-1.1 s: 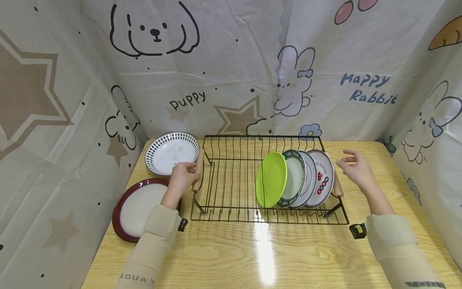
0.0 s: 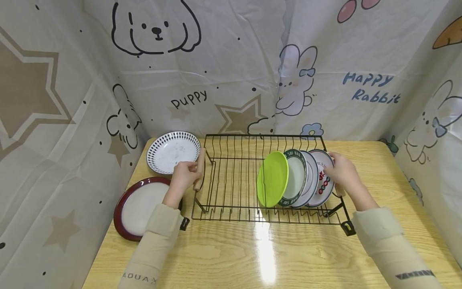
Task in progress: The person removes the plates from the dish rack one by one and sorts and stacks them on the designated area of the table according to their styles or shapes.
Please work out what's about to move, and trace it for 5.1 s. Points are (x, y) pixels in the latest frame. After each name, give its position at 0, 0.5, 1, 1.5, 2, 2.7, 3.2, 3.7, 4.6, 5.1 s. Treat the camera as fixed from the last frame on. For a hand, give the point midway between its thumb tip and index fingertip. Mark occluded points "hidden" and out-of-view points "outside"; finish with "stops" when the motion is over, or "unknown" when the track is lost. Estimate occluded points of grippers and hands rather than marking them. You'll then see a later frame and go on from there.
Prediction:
white plate with red characters: (323, 178) (322, 178) (322, 177) (324, 169) (344, 140) (376, 139) (371, 159) (365, 175) (362, 179) (361, 181)
right hand: (319, 160) (321, 161) (320, 160) (326, 150) (353, 127) (388, 137) (382, 163) (374, 180) (369, 188) (368, 192)

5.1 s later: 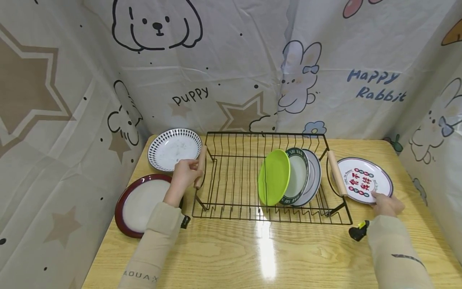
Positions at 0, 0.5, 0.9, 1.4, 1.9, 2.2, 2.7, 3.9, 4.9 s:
right hand: (370, 191) (370, 193) (370, 194) (379, 189) (377, 146) (352, 137) (314, 150) (307, 163) (308, 162)

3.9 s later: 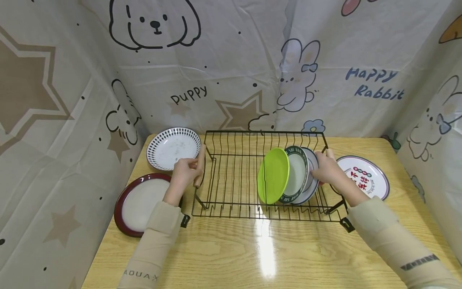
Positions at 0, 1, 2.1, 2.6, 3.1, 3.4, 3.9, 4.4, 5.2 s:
white plate with black emblem and thin blue rim: (310, 177) (311, 176) (339, 134) (381, 123) (379, 153) (378, 167) (370, 175) (366, 178) (364, 179)
right hand: (305, 162) (306, 161) (349, 125) (392, 124) unknown

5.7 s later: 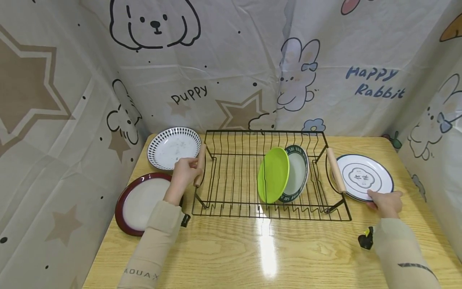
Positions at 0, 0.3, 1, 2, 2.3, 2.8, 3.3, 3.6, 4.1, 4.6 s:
right hand: (374, 192) (373, 191) (373, 191) (356, 131) (324, 133) (300, 149) (295, 156) stops

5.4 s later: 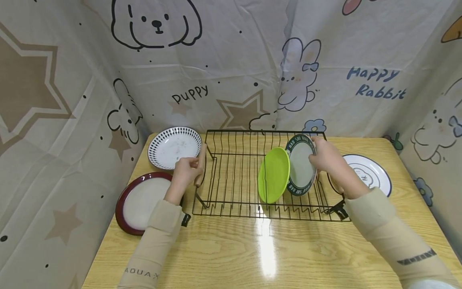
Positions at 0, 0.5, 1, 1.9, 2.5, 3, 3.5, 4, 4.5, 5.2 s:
white plate with dark teal lettered rim: (301, 165) (317, 142) (348, 120) (386, 151) (375, 171) (368, 176) (365, 178) (364, 179) stops
right hand: (305, 146) (325, 130) (362, 117) (400, 156) (387, 181) (380, 189) (376, 191) (376, 192) (374, 194) (376, 190)

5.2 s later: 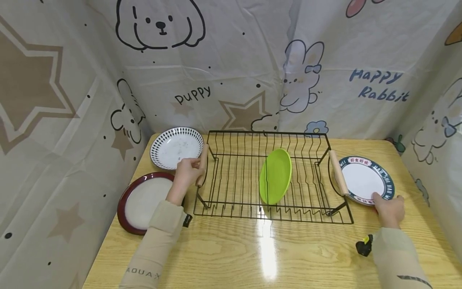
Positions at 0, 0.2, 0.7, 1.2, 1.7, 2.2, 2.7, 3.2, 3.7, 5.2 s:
lime green plate: (276, 177) (276, 177) (276, 177) (276, 177) (276, 177) (276, 177) (276, 176) (275, 176) (280, 174) (342, 144)
right hand: (378, 193) (389, 182) (372, 141) (319, 140) (287, 154) (280, 162) (281, 165) (282, 166) (287, 162) (357, 139)

